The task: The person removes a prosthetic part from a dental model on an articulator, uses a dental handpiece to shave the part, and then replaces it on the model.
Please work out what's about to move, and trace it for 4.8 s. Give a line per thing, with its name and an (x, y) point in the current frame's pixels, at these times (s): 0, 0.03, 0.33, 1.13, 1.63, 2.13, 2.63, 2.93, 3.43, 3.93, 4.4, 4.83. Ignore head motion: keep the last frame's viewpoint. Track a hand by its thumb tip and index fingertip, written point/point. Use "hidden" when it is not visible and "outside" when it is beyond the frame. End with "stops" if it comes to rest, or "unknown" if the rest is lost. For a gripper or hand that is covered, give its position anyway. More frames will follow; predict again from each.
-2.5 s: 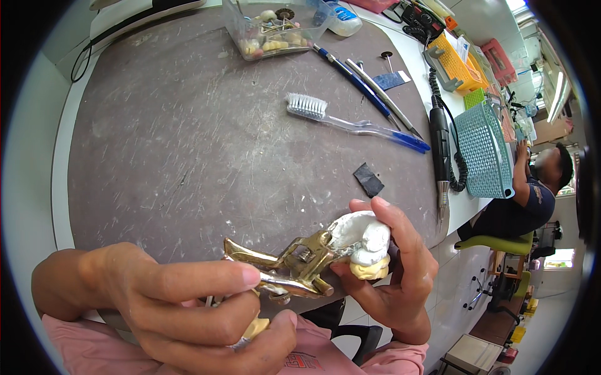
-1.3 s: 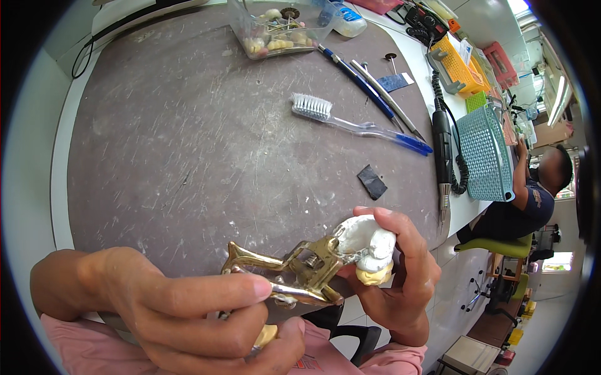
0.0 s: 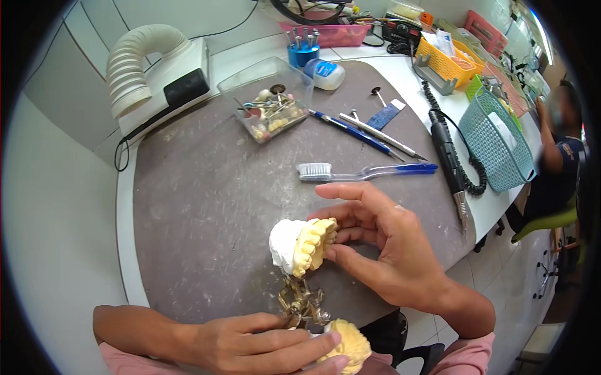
left hand: (312, 373)/(330, 361) (311, 371)/(335, 362) (312, 342)/(311, 280) (319, 348)/(301, 238) (313, 350)/(305, 238) (311, 351)/(304, 241) (311, 349)/(305, 237) (312, 346)/(309, 235) (289, 280)/(302, 234) (293, 289)/(301, 226) stops
right hand: (334, 254)/(324, 191) (330, 253)/(318, 191) (326, 251)/(322, 204) (325, 246)/(329, 247) (326, 246)/(331, 251) (326, 246)/(334, 253) (326, 245)/(332, 254) (332, 240)/(333, 245) (326, 243)/(333, 248) (339, 240)/(340, 243) (336, 237)/(338, 242) (331, 238)/(334, 244)

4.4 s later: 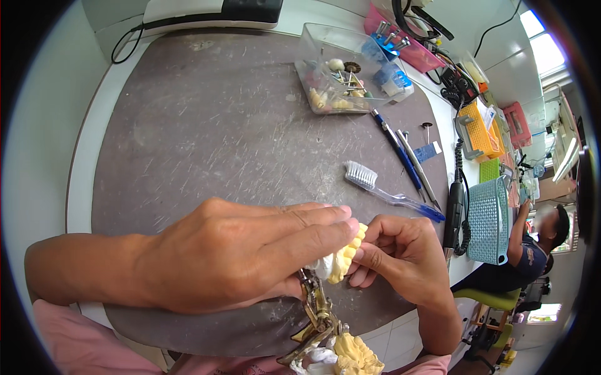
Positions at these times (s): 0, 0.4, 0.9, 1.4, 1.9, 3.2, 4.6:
brass articulator with plaster dental models: (319, 311) (317, 313) (313, 314) (312, 314) (311, 315) (276, 200) (254, 127)
small tooth-coloured dental bridge: hidden hidden hidden hidden (353, 254) (414, 239) (345, 240)
left hand: (299, 292)/(348, 228) (295, 292)/(344, 230) (294, 291)/(343, 234) (293, 289)/(342, 235) (293, 292)/(342, 235) (225, 177)/(285, 112) (348, 236)/(356, 228)
right hand: (351, 249)/(346, 252) (347, 249)/(342, 253) (338, 254)/(339, 257) (338, 252)/(340, 256) (349, 255)/(350, 259) (419, 238)/(398, 228) (436, 237)/(451, 256)

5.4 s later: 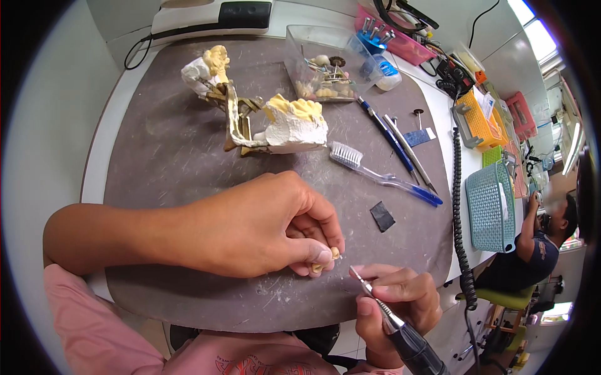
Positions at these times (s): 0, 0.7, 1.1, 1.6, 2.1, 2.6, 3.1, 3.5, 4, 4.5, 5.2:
black dental handpiece with coiled cord: (406, 339) (398, 336) (392, 336) (396, 337) (396, 334) (400, 331) (399, 329) (412, 331) (403, 328) stops
right hand: (352, 294)/(379, 285) (343, 287)/(367, 288) (337, 286)/(361, 285) (339, 287)/(362, 286) (333, 285)/(355, 282) (335, 287)/(357, 284) (336, 285)/(355, 281) (356, 287)/(374, 286) (338, 293)/(365, 283) (339, 290)/(365, 283) (335, 288)/(365, 280)

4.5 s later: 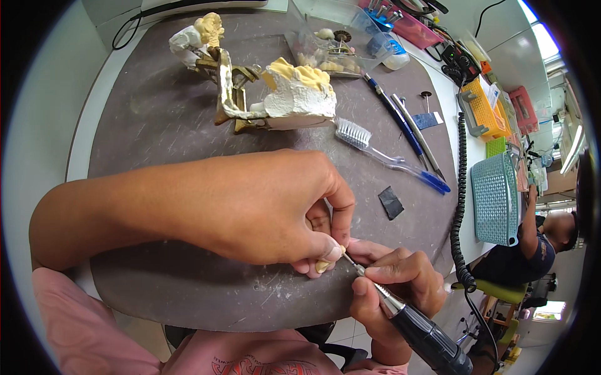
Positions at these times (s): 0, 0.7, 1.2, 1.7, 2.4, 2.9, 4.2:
small tooth-coloured dental bridge: (330, 260) (329, 260) (336, 253) (348, 242) (340, 237) (346, 248) (349, 249)
black dental handpiece with coiled cord: (413, 324) (412, 322) (432, 313) (413, 308) (428, 312) (407, 340) (402, 333)
left hand: (336, 256)/(325, 253) (333, 258)/(324, 254) (340, 258)/(332, 251) (342, 252)/(337, 234) (337, 250)/(347, 239) (336, 257)/(355, 243) (336, 257)/(363, 236)
right hand: (343, 283)/(371, 275) (340, 282)/(371, 271) (393, 263)/(401, 253) (362, 258)/(388, 246) (367, 280)/(386, 239) (349, 297)/(376, 290) (342, 286)/(364, 283)

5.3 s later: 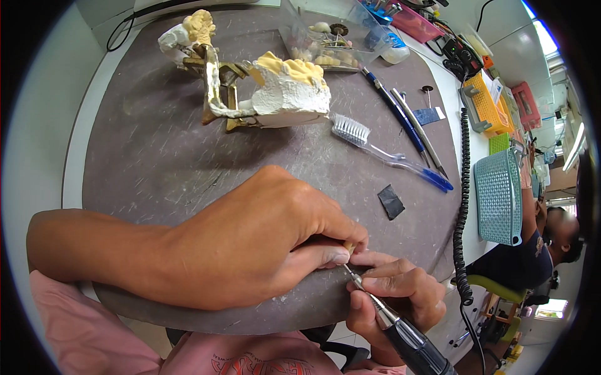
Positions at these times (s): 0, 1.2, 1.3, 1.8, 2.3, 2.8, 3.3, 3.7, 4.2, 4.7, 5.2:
black dental handpiece with coiled cord: (404, 336) (427, 327) (425, 324) (422, 335) (388, 351) (382, 353) (378, 352) (377, 352) (375, 352) (386, 349) (383, 348)
left hand: (335, 258)/(360, 239) (335, 260)/(358, 239) (337, 260)/(361, 241) (329, 256)/(342, 245) (351, 258)/(349, 259) stops
right hand: (344, 289)/(367, 283) (358, 290)/(380, 278) (354, 288)/(379, 278) (357, 291)/(375, 284) (343, 303)/(376, 302) (338, 304)/(369, 306) (334, 307)/(362, 306) (333, 304)/(361, 302) (332, 307)/(358, 304) (339, 303)/(371, 303) (336, 302)/(366, 302)

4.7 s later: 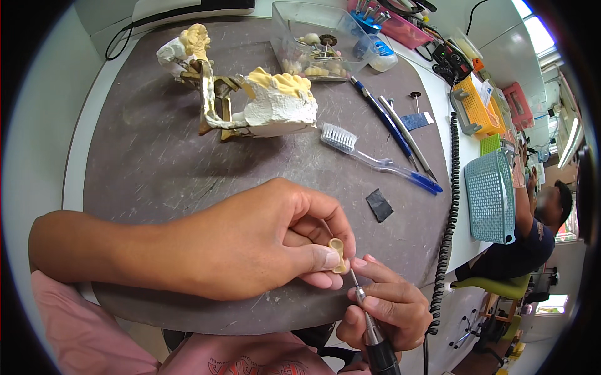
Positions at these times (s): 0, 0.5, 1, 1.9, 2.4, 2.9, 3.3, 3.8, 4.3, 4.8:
black dental handpiece with coiled cord: (378, 347) (375, 344) (372, 342) (367, 344) (378, 343) (378, 340) (381, 342) (389, 339) (502, 283) (471, 183)
left hand: (341, 262)/(343, 259) (336, 271)/(338, 260) (338, 261)/(340, 253) (343, 253)/(341, 252) (344, 253)/(342, 250) (342, 263)/(343, 254) (342, 263)/(347, 253) (336, 276)/(344, 265) (287, 270)/(313, 245) (279, 262)/(301, 242)
right hand: (331, 303)/(362, 302) (328, 302)/(357, 301) (326, 300)/(356, 297) (319, 300)/(349, 298) (327, 296)/(359, 293) (327, 300)/(359, 297) (328, 300)/(359, 299) (337, 295)/(364, 295) (462, 261)/(454, 266) (453, 206)/(460, 191)

